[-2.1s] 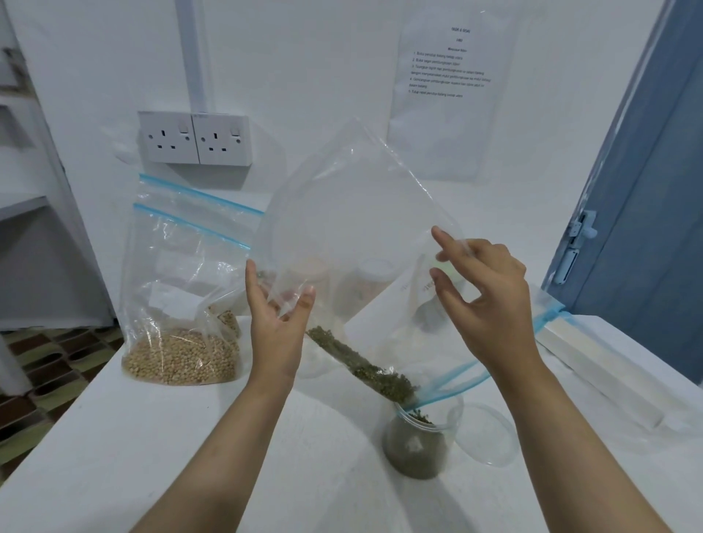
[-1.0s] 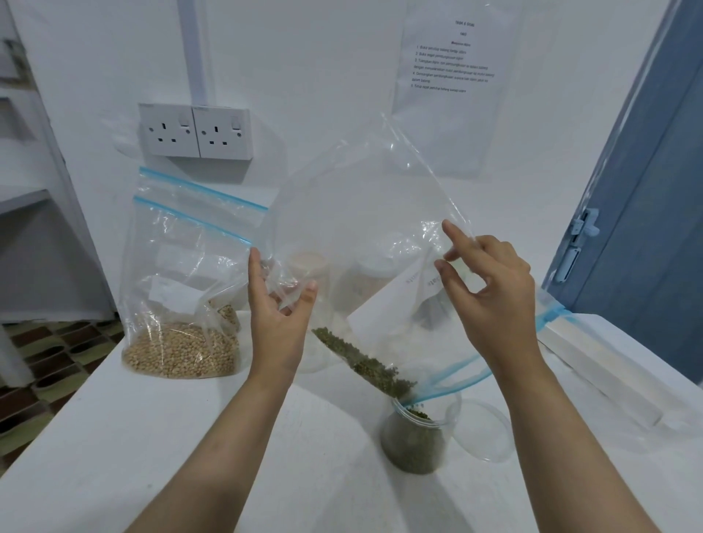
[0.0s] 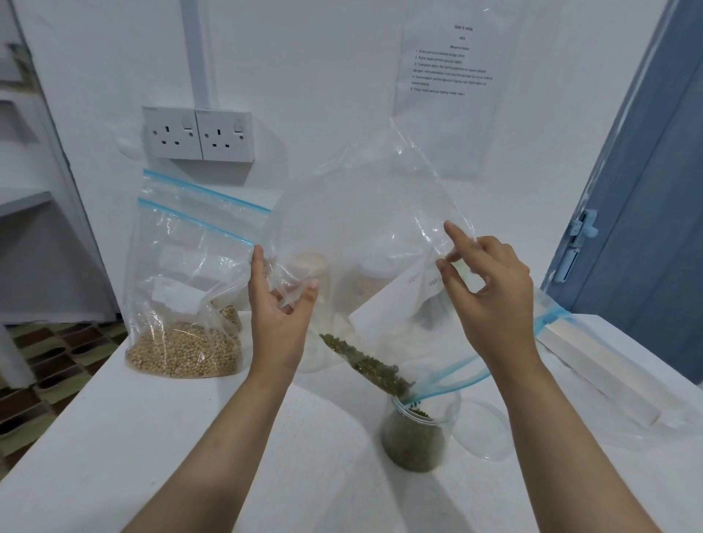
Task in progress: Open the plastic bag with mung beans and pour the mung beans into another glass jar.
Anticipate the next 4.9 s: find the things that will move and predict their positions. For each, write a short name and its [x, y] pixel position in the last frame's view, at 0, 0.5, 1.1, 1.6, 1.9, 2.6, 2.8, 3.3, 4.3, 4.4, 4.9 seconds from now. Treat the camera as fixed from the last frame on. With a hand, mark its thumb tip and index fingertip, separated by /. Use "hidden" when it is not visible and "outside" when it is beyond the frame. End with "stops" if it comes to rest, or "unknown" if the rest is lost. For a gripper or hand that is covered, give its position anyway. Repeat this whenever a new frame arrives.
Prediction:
clear zip bag with blue seal (mung bean bag): [384, 268] [385, 266] [383, 266] [387, 266] [389, 264] [392, 265] [393, 265] [396, 263] [420, 268] stops
left hand: [313, 283]/[257, 245] [306, 277]/[258, 241] [300, 276]/[254, 237] [303, 276]/[260, 231] [302, 274]/[259, 228] [299, 267]/[265, 225] [296, 268]/[265, 224] [296, 268]/[263, 221] [322, 256]/[295, 206] stops
right hand: [447, 260]/[454, 220] [451, 259]/[460, 220] [452, 264]/[459, 222] [459, 264]/[467, 223] [462, 261]/[471, 220] [464, 262]/[475, 220] [465, 260]/[475, 219] [469, 258]/[481, 216] [485, 275]/[506, 234] [487, 274]/[507, 234] [493, 277]/[517, 236]

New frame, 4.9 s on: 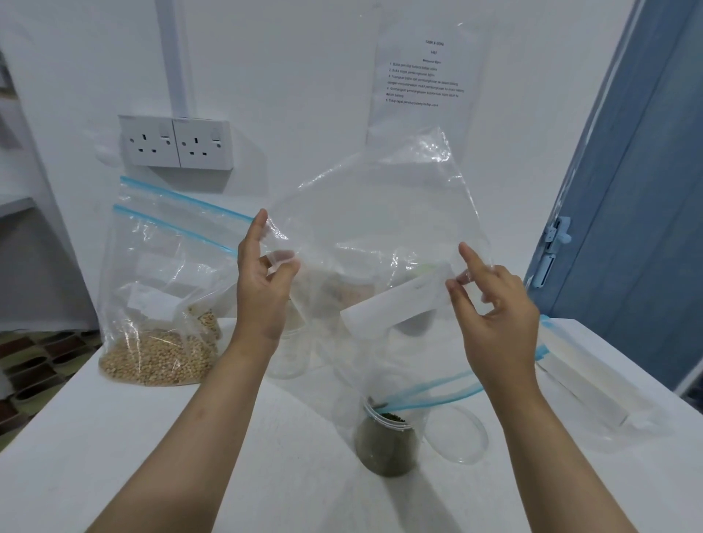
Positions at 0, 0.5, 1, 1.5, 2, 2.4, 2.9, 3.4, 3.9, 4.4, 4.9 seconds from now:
clear zip bag with blue seal (mung bean bag): [387, 274] [400, 279] [421, 282] [433, 286] [438, 288] [436, 287] [440, 285] [432, 286] [401, 290] [374, 289] [368, 288]
left hand: [293, 261]/[265, 211] [312, 255]/[271, 209] [326, 248]/[300, 198] [336, 259]/[304, 218] [343, 261]/[313, 216] [344, 259]/[314, 214] [349, 257]/[319, 213] [333, 247]/[301, 202] [291, 258]/[246, 238] [263, 286]/[217, 240] [231, 268]/[233, 253]
right hand: [454, 282]/[474, 242] [464, 296]/[473, 261] [481, 304]/[493, 269] [486, 313]/[502, 277] [492, 316]/[509, 281] [489, 314]/[506, 280] [492, 310]/[510, 277] [489, 320]/[497, 288] [454, 285]/[452, 248] [431, 291]/[424, 253] [430, 293]/[428, 255]

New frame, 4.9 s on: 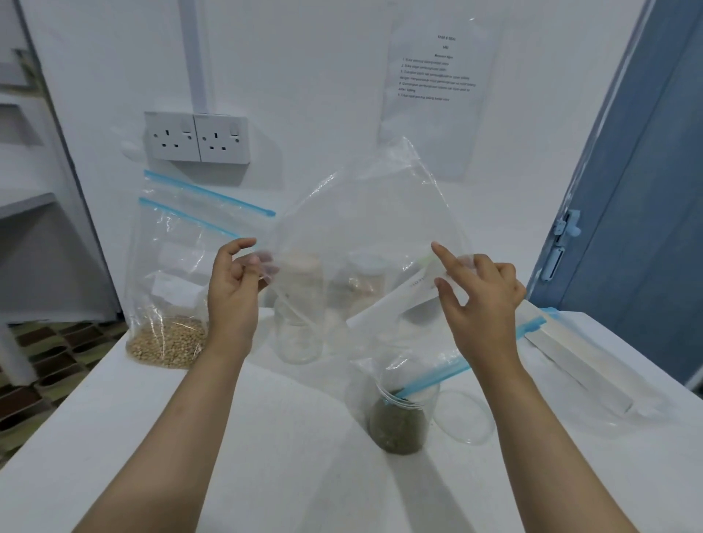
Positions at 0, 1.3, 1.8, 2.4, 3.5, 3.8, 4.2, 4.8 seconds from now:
clear zip bag with blue seal (mung bean bag): [382, 275] [389, 275] [389, 271] [389, 276] [436, 277] [456, 283] [475, 283] [482, 287]
left hand: [253, 255]/[256, 241] [286, 272]/[263, 228] [284, 264]/[262, 223] [268, 249]/[259, 218] [365, 322]/[357, 272] [372, 312]/[372, 264] [404, 329]/[387, 273] [392, 342]/[402, 296]
right hand: [441, 280]/[440, 244] [450, 286]/[454, 254] [456, 284]/[463, 250] [453, 295]/[456, 261] [495, 305]/[509, 270] [499, 320]/[518, 278] [516, 323]/[537, 289] [520, 323]/[542, 289]

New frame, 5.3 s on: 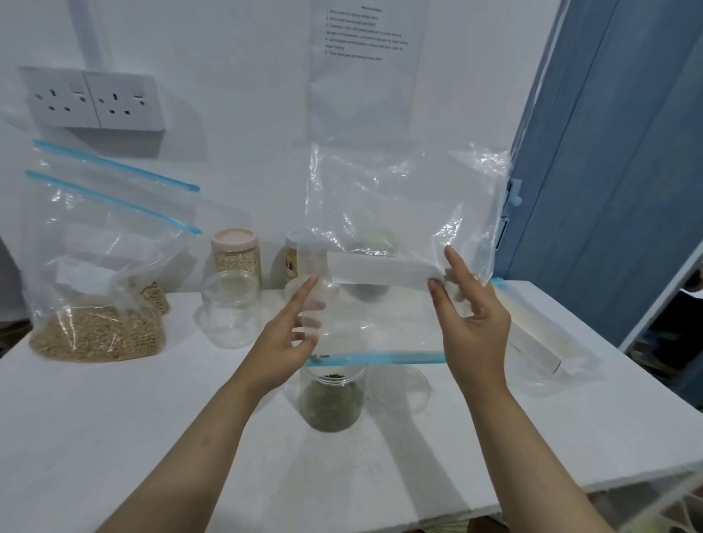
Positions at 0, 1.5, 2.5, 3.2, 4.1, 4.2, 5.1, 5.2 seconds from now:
clear zip bag with blue seal (mung bean bag): [400, 255] [384, 316] [377, 313] [379, 312] [377, 309] [377, 310] [382, 309] [383, 310]
left hand: [316, 332]/[318, 275] [315, 333]/[321, 281] [306, 335]/[309, 278] [307, 340]/[308, 287] [315, 329]/[316, 289] [312, 328]/[314, 286] [319, 341]/[320, 293] [322, 341]/[319, 292]
right hand: [431, 285]/[448, 250] [413, 313]/[430, 266] [414, 304]/[421, 269] [421, 298]/[430, 264] [416, 303]/[423, 267] [416, 302]/[424, 267] [427, 296]/[438, 260] [427, 297]/[438, 261]

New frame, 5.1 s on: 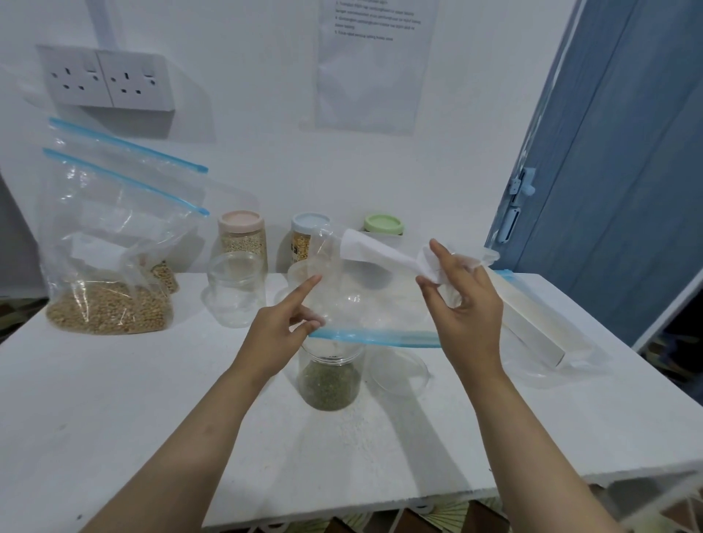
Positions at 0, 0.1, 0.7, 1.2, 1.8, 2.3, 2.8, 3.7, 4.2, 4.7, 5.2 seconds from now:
clear zip bag with blue seal (mung bean bag): [380, 291] [381, 292] [428, 300] [484, 309] [504, 274] [491, 328] [492, 353] [485, 352] [508, 337] [488, 330] [506, 324]
long white box: [525, 316] [525, 316] [525, 316] [525, 316] [525, 316] [525, 316] [525, 316] [547, 286] [559, 275] [528, 294] [516, 294]
left hand: [318, 322]/[319, 274] [321, 322]/[319, 273] [369, 282]/[367, 237] [428, 275]/[420, 253] [414, 217]/[435, 207] [434, 297]/[441, 275] [455, 327]/[435, 293] [433, 314]/[413, 278] [483, 304]/[466, 269] [470, 295]/[449, 273] [501, 302]/[482, 287]
right hand: [425, 280]/[437, 243] [425, 281]/[437, 244] [467, 284]/[487, 250] [552, 290]/[538, 269] [556, 217]/[572, 188] [530, 274]/[542, 248] [530, 294]/[545, 268] [562, 305]/[581, 284] [580, 299]/[593, 274] [544, 320]/[553, 296] [529, 324]/[536, 299]

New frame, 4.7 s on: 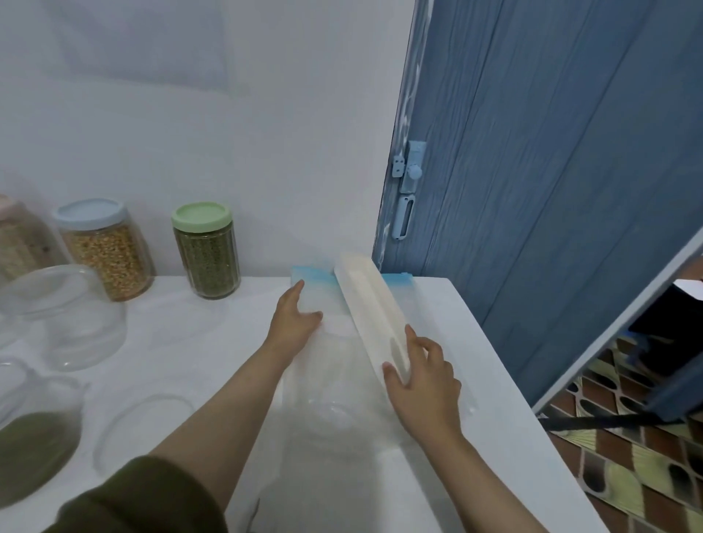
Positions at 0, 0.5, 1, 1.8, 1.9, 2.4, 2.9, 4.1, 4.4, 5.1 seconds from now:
clear round jar lid: [145, 437] [145, 437] [145, 437] [145, 437] [143, 436] outside outside outside outside outside
left hand: [319, 312]/[301, 281] [331, 331]/[321, 306] [327, 374]/[313, 344] outside outside outside outside outside outside outside
right hand: [389, 357]/[412, 321] [376, 359]/[397, 323] [373, 353]/[399, 318] [84, 483]/[137, 400] [96, 479]/[143, 411] outside outside [2, 400]/[14, 395] outside outside/[10, 370]

